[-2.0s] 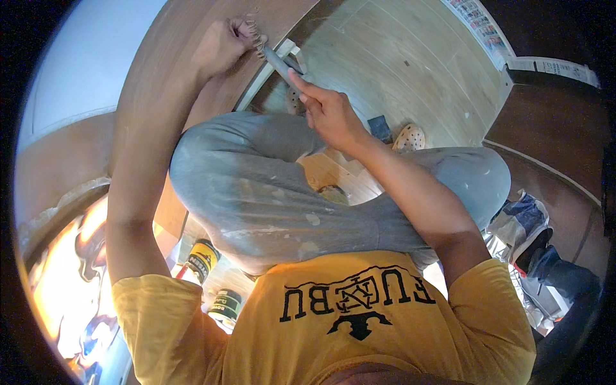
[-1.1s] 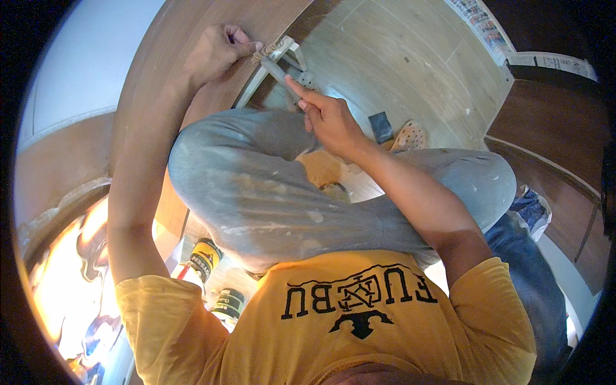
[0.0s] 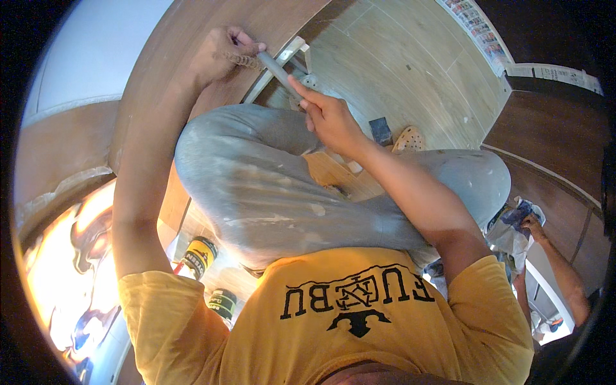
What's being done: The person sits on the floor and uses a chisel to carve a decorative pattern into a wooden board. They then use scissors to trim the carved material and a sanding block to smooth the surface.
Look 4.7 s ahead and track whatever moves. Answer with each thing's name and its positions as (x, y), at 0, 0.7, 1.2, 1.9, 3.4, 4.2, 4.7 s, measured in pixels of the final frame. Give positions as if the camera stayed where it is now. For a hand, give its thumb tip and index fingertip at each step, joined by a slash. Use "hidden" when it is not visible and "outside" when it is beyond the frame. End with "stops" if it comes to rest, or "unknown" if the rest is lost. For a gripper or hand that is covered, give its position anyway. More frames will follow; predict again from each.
metal file with wooden handle: (294, 87) (269, 74) (287, 90) (259, 82) (374, 83) (379, 87) (374, 92)
dark sanding block: (380, 131) (380, 131) (380, 131) (380, 131) hidden hidden (387, 119)
left hand: (262, 47)/(246, 53) (236, 39)/(222, 46) (249, 54)/(230, 61) (226, 48)/(213, 55) (315, 89)/(297, 53) (293, 69)/(279, 43) (261, 48)/(248, 41)
right hand: (303, 102)/(288, 78) (275, 89)/(260, 65) (294, 102)/(277, 80) (268, 95)/(253, 71) (361, 92)/(365, 90) (376, 101)/(387, 96) (383, 116)/(396, 115)

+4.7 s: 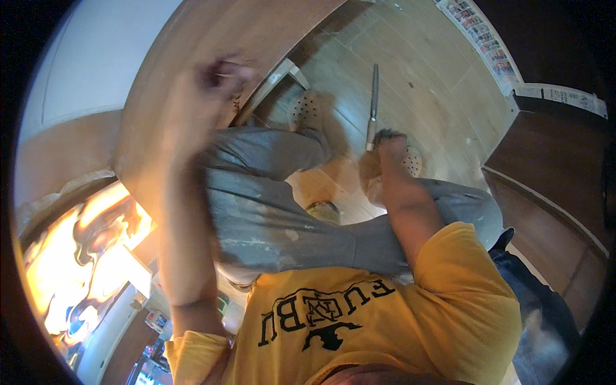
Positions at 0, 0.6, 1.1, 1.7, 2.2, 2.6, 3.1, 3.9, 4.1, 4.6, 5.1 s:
dark sanding block: (387, 136) (279, 52) (308, 39) (298, 56) (332, 25) outside (335, 8) outside outside (267, 19) (226, 59)
left hand: (244, 74)/(234, 64) (182, 127)/(175, 121) (183, 125)/(177, 119) (181, 128)/(173, 122) (182, 126)/(176, 121) (182, 127)/(175, 122) (181, 129)/(175, 124) (179, 133)/(172, 128) stops
right hand: (382, 134)/(395, 133) (306, 58)/(285, 37) (312, 71)/(291, 41) (302, 77)/(280, 53) (334, 50)/(317, 14) (355, 26)/outside (339, 43)/(325, 6) (378, 3)/outside (377, 22)/outside (325, 50)/(310, 35) (309, 89)/(280, 74)

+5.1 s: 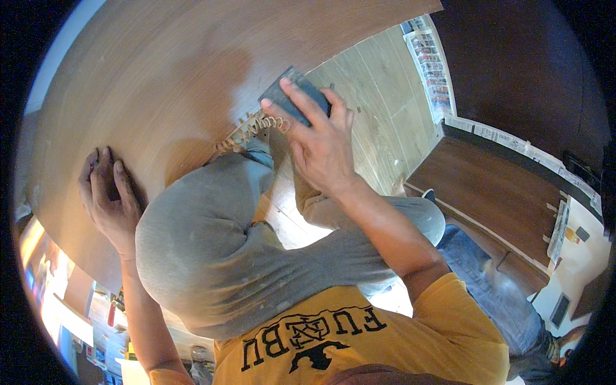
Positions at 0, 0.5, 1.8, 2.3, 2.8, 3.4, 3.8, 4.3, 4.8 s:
metal file with wooden handle: (332, 137) (332, 137) (332, 137) (334, 132) (394, 122) (345, 154) (327, 149) (351, 139) (346, 169)
dark sanding block: (295, 98) (312, 127) (329, 139) (351, 163) stops
right hand: (301, 123)/(275, 98) (302, 121)/(282, 95) (311, 139)/(322, 131) (317, 134)/(321, 135) (367, 77)/(363, 71) (306, 106)/(306, 70) (292, 109)/(291, 70) (297, 98)/(299, 61) (295, 127)/(300, 86)

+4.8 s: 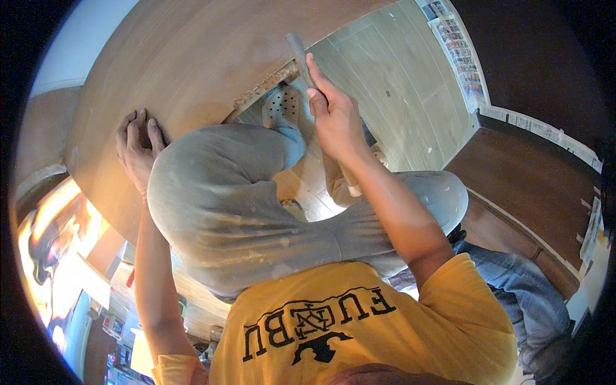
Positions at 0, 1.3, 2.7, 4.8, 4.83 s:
metal file with wooden handle: (312, 85) (302, 68) (311, 80) (309, 86) (304, 89)
right hand: (310, 95)/(311, 58) (297, 72)/(291, 37) (307, 83)/(299, 50) (298, 83)/(275, 71) (291, 83)/(267, 72)

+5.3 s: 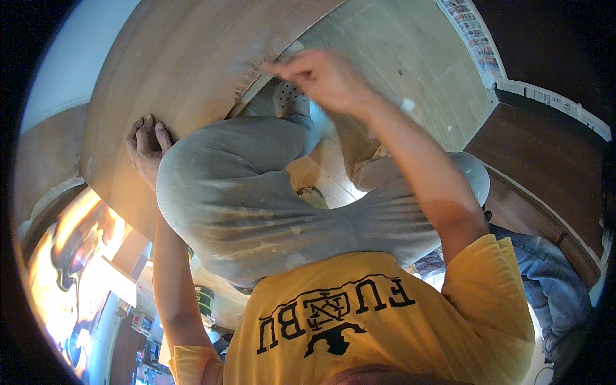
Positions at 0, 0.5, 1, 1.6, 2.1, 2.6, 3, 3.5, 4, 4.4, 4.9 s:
metal file with wooden handle: (306, 74) (302, 80) (311, 74) (315, 79) (430, 59) (453, 152) (467, 161) (475, 143) (478, 152) (447, 127) (409, 86)
long brown wooden board: (188, 58) (188, 58) (188, 58) (188, 58) (188, 58) (188, 58) (188, 58) (188, 58) (188, 58) (188, 58) (215, 20)
left hand: (159, 123)/(150, 118) (158, 123)/(149, 118) (159, 123)/(150, 118) (158, 122)/(149, 116) (155, 120)/(148, 116) (286, 36)/(303, 5) outside outside (338, 26)/(324, 21) (110, 155)/(91, 150) (142, 194)/(151, 190)
right hand: (290, 74)/(269, 65) (287, 77)/(276, 73) (296, 74)/(275, 64) (302, 73)/(279, 63) (444, 21)/(442, 8) (469, 128)/(464, 106) (486, 139)/(477, 109) (487, 133)/(466, 107) (500, 133)/(484, 105) (468, 111)/(461, 94) (413, 81)/(408, 53)

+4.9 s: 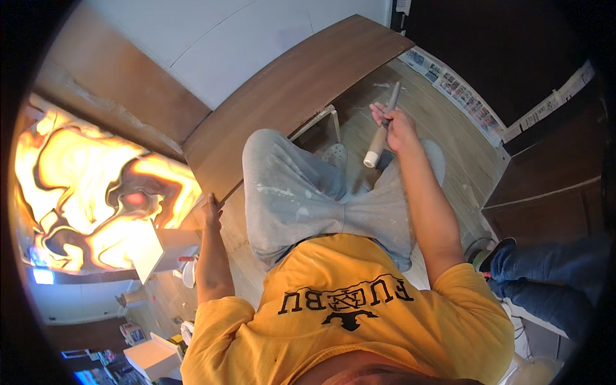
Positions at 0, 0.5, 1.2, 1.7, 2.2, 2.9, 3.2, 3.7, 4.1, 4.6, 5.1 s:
metal file with wooden handle: (386, 121) (367, 125) (360, 154) (344, 138) (339, 130) (329, 117) (335, 120) (339, 132) (325, 118) (341, 137) (329, 128)
left hand: (207, 193)/(214, 198) (219, 178)/(223, 185) (230, 136)/(223, 130) (319, 93)/(318, 92) (323, 98)/(321, 96) (311, 83)/(309, 83) (317, 86)/(314, 86) (320, 95)/(316, 95) (307, 86)/(303, 86) (315, 103)/(318, 99) (305, 98)/(306, 95)
right hand: (384, 115)/(382, 104) (373, 116)/(374, 106) (358, 148)/(359, 137) (344, 138)/(344, 127) (340, 135)/(338, 124) (328, 118)/(326, 108) (334, 123)/(333, 112) (338, 136)/(337, 123) (324, 120)/(322, 109) (339, 139)/(337, 126) (327, 130)/(325, 118)

